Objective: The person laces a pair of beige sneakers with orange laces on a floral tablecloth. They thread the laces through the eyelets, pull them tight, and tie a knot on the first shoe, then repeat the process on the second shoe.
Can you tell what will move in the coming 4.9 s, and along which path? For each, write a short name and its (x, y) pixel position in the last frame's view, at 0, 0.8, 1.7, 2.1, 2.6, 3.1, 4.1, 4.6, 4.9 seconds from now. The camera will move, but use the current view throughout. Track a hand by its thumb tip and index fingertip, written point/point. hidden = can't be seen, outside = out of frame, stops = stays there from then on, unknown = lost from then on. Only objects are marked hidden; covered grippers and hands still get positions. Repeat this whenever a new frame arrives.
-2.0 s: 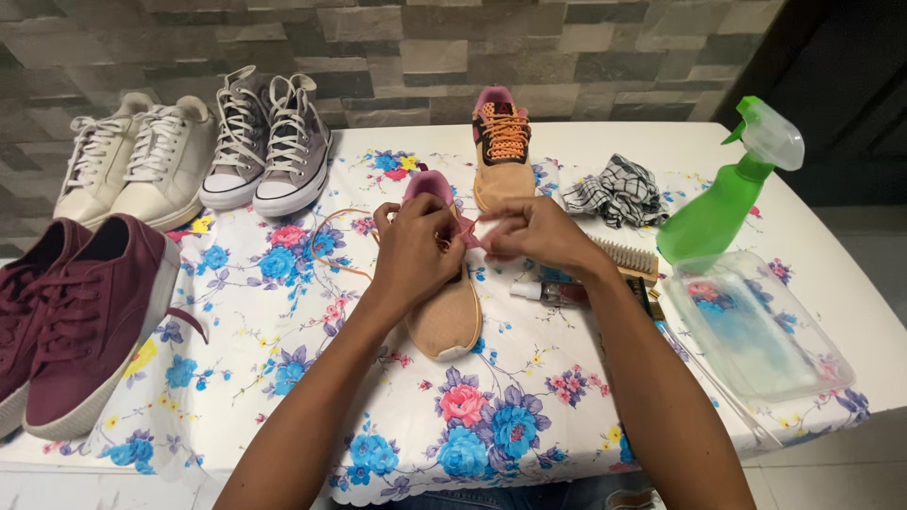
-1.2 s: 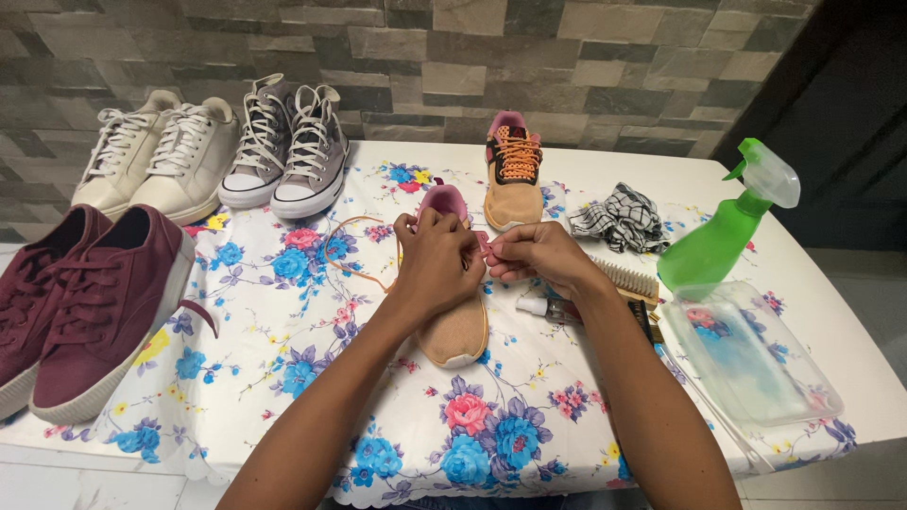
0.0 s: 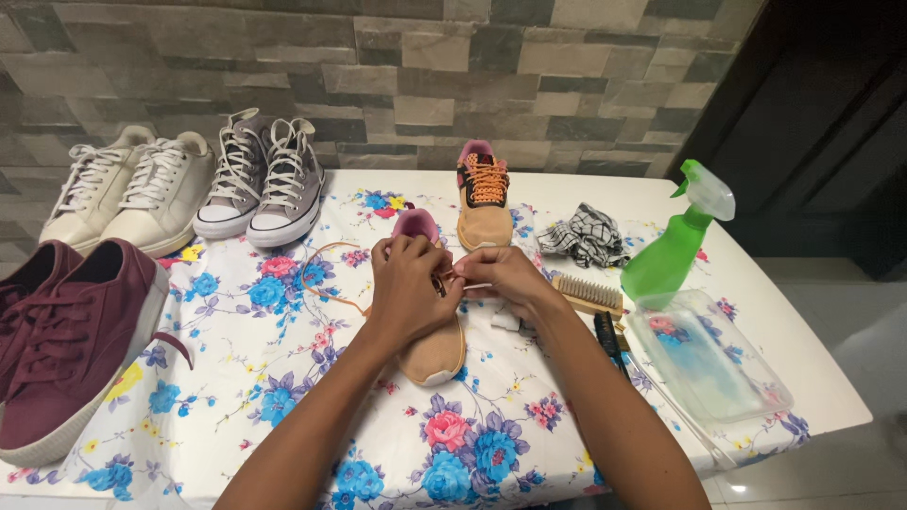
orange patterned shoelace: (441, 282) (438, 275) (425, 284) (420, 283) (421, 283) (425, 281) (429, 283) stops
left hand: (461, 281)/(446, 271) (446, 276)/(445, 272) (400, 261)/(415, 246) (393, 282)/(400, 265) (396, 273)/(396, 267) (403, 273)/(404, 267) (420, 268)/(411, 267) (425, 272)/(419, 259) (423, 278)/(435, 254)
right hand: (456, 270)/(456, 267) (469, 265)/(459, 240) (454, 285)/(446, 276) (466, 275)/(446, 273) (464, 281)/(460, 282) (462, 275)/(459, 269) (500, 252)/(491, 263) (471, 281)/(465, 273) (472, 276)/(463, 272)

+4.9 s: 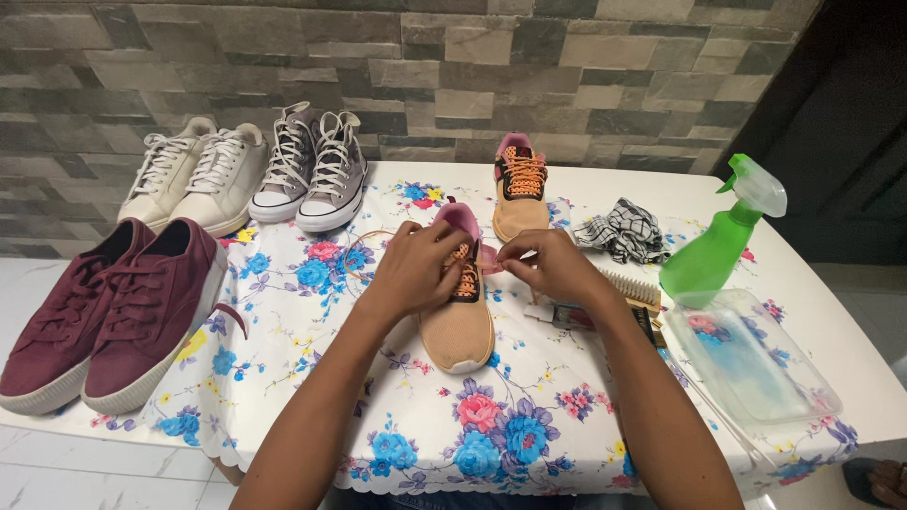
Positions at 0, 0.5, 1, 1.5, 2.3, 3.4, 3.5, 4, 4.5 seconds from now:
left hand: (458, 266)/(470, 243) (441, 261)/(459, 244) (424, 247)/(443, 245) (443, 255)/(440, 255) (466, 260)/(465, 256) (415, 245)/(425, 234) (420, 254)/(426, 236) (448, 244)/(433, 243) (510, 254)/(500, 254)
right hand: (506, 265)/(497, 261) (519, 268)/(508, 261) (523, 273)/(512, 279) (532, 263)/(529, 268) (504, 271)/(496, 267) (501, 270)/(492, 260) (499, 270)/(490, 257) (488, 255)/(489, 260) (507, 256)/(517, 200)

